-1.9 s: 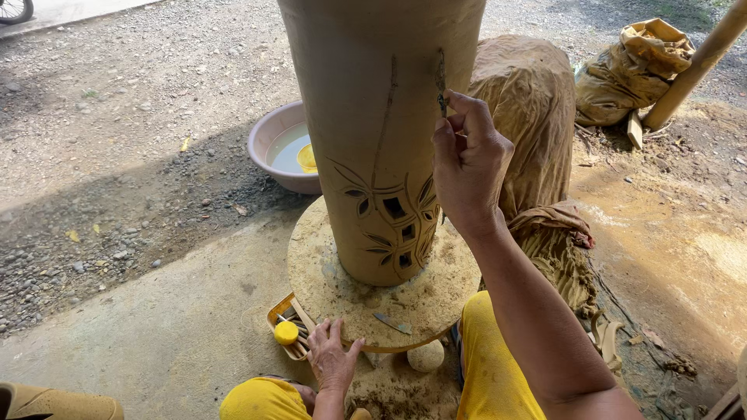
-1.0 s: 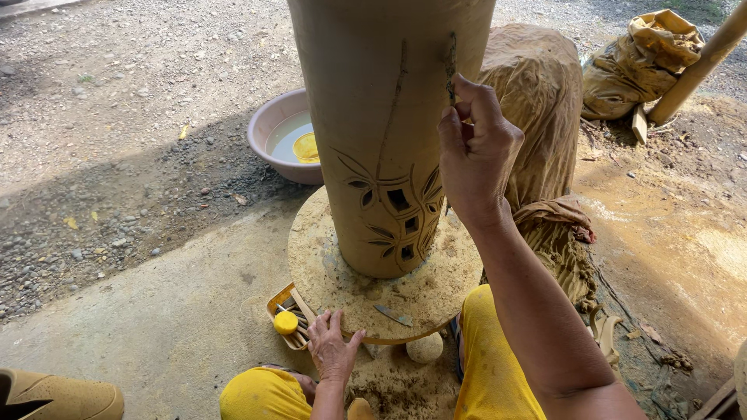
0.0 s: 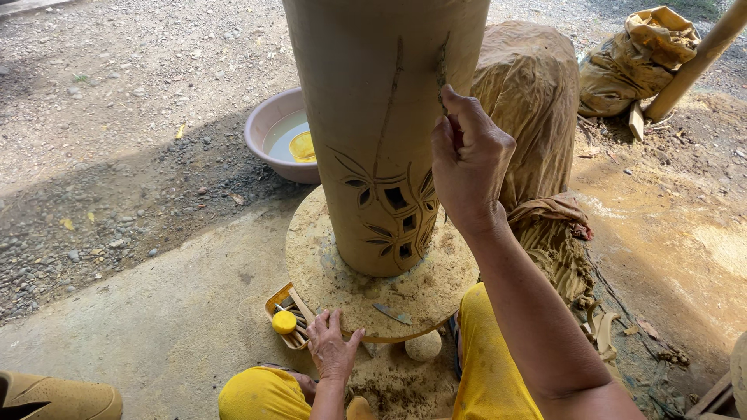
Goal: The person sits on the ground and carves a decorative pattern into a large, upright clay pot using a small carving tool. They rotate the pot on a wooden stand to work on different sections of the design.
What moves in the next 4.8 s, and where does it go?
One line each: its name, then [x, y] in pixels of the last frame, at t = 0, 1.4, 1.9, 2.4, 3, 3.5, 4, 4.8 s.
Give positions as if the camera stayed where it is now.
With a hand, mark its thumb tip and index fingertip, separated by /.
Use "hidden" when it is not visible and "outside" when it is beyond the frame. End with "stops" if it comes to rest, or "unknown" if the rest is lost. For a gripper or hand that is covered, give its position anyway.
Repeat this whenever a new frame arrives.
thin carving tool: [444, 98] [419, 295] [426, 297] [434, 298] [442, 295] [453, 256] [459, 101] [453, 93]
left hand: [367, 329]/[338, 305] [406, 283]/[412, 274] [398, 289]/[400, 274] [417, 295]/[412, 281] [414, 294]/[411, 281] [394, 281]/[380, 289] [379, 345]/[340, 288] [381, 346]/[342, 290]
right hand: [448, 117]/[443, 94] [431, 306]/[416, 294] [443, 311]/[433, 296] [447, 315]/[442, 301] [456, 307]/[454, 292] [454, 272]/[454, 246] [462, 116]/[461, 93] [456, 105]/[455, 82]

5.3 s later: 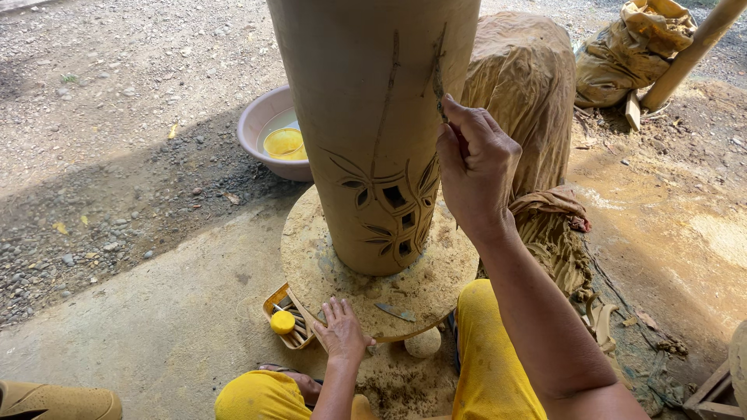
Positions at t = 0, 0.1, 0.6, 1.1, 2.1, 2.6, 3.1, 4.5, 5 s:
thin carving tool: [441, 106] [440, 111] [434, 131] [430, 146] [417, 186] [416, 199] [510, 225] [432, 168] [444, 167]
left hand: [381, 345]/[341, 290] [380, 344]/[341, 291] [381, 345]/[342, 292] [381, 346]/[341, 292] [380, 347]/[343, 294] [377, 346]/[340, 291] [380, 321]/[334, 289] [387, 328]/[340, 288] [384, 328]/[338, 287]
right hand: [445, 121]/[443, 100] [444, 127]/[442, 106] [439, 147]/[437, 125] [434, 162]/[433, 143] [423, 202]/[420, 179] [421, 216]/[420, 197] [499, 217]/[488, 208] [408, 138]/[416, 154] [418, 140]/[430, 155]

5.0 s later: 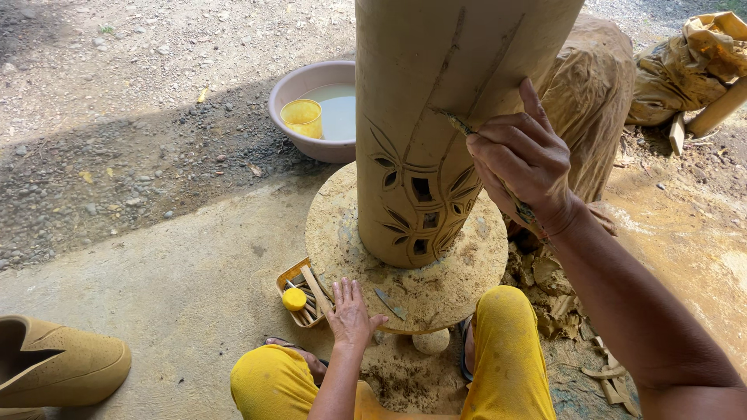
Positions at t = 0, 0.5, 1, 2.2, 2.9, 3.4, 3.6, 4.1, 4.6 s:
tall carved clay pot: [438, 126] [438, 126] [438, 126] [438, 126] [438, 126] [426, 125] [425, 129] [423, 135] [426, 116]
thin carving tool: [490, 166] [524, 162] [483, 169] [541, 161] [470, 290] [540, 253] [518, 232] [616, 209] [518, 167]
left hand: [392, 319]/[352, 272] [391, 320]/[351, 273] [393, 320]/[351, 272] [385, 319]/[349, 268] [420, 309]/[386, 267] [388, 324]/[356, 288] [385, 318]/[354, 280] [378, 296]/[339, 262] [384, 313]/[362, 272]
right hand: [467, 134]/[478, 152] [491, 139]/[501, 147] [453, 134]/[464, 147] [494, 119]/[505, 130] [436, 282]/[431, 280] [508, 228]/[502, 224] [525, 212]/[512, 196] [642, 208]/[636, 178] [521, 179]/[528, 142]

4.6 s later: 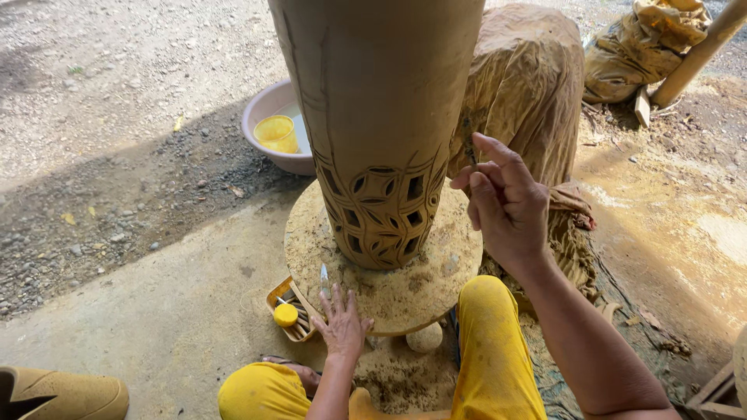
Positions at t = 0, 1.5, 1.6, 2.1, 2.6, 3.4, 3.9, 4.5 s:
thin carving tool: [473, 161] [441, 88] [441, 87] [443, 81] [441, 79] [440, 56] [443, 71] [441, 107]
left hand: [377, 317]/[351, 279] [393, 320]/[352, 280] stops
right hand: [477, 172]/[478, 137] [447, 102]/[445, 68] [446, 101]/[445, 68] [449, 98]/[449, 64] [446, 96]/[447, 61] [448, 93]/[443, 61] [451, 108]/[447, 80] [447, 140]/[445, 116]

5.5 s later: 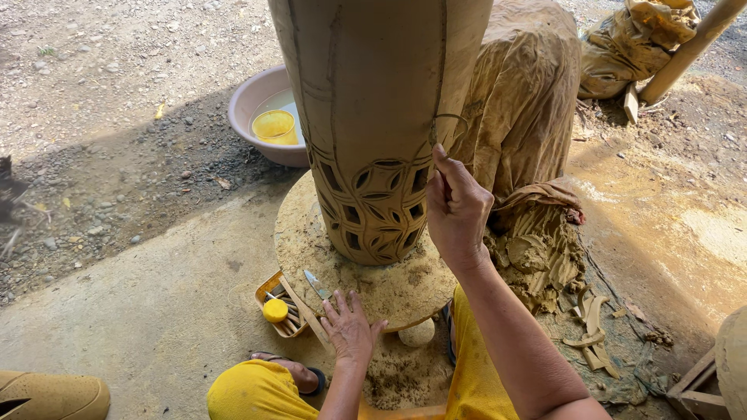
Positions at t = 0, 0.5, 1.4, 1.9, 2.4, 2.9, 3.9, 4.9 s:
tall carved clay pot: [377, 121] [377, 121] [385, 103] [381, 111] stops
thin carving tool: [435, 142] [428, 161] [473, 100] [453, 61] [450, 54] [446, 74] [439, 141] [430, 168]
left hand: [389, 319]/[349, 286] [390, 320]/[350, 287] [388, 318]/[338, 281] [382, 322]/[335, 279] [377, 326]/[333, 280] [375, 328]/[333, 282] stops
right hand: [438, 172]/[437, 151] [427, 186]/[428, 165] [479, 118]/[477, 91] [462, 81]/[457, 49] [460, 83]/[453, 55] [457, 111]/[452, 86] [443, 168]/[441, 148] [429, 192]/[428, 173]

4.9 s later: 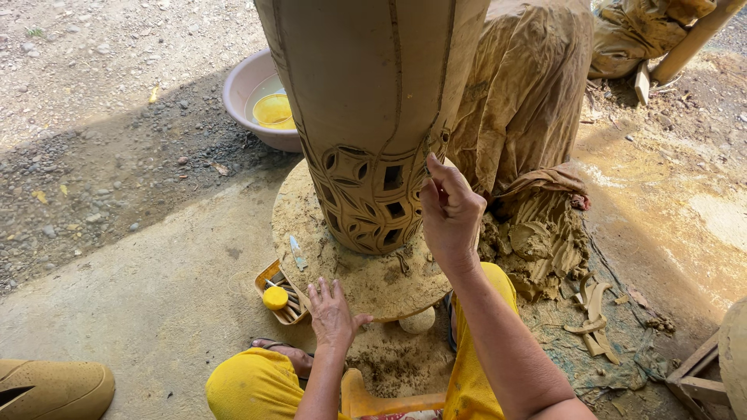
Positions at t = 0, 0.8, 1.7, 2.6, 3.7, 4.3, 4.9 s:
tall carved clay pot: [372, 115] [372, 109] [373, 91] [372, 106] stops
thin carving tool: [431, 154] [461, 191] [462, 93] [429, 20] [439, 14] [445, 62] [443, 106]
left hand: [376, 320]/[333, 275] [357, 313]/[325, 265] [375, 310]/[329, 267] [371, 312]/[327, 267] stops
right hand: [430, 179]/[429, 160] [465, 204]/[461, 183] [468, 114]/[471, 80] [436, 64]/[432, 26] [447, 63]/[440, 24] [451, 103]/[445, 70] [446, 141]/[442, 115]

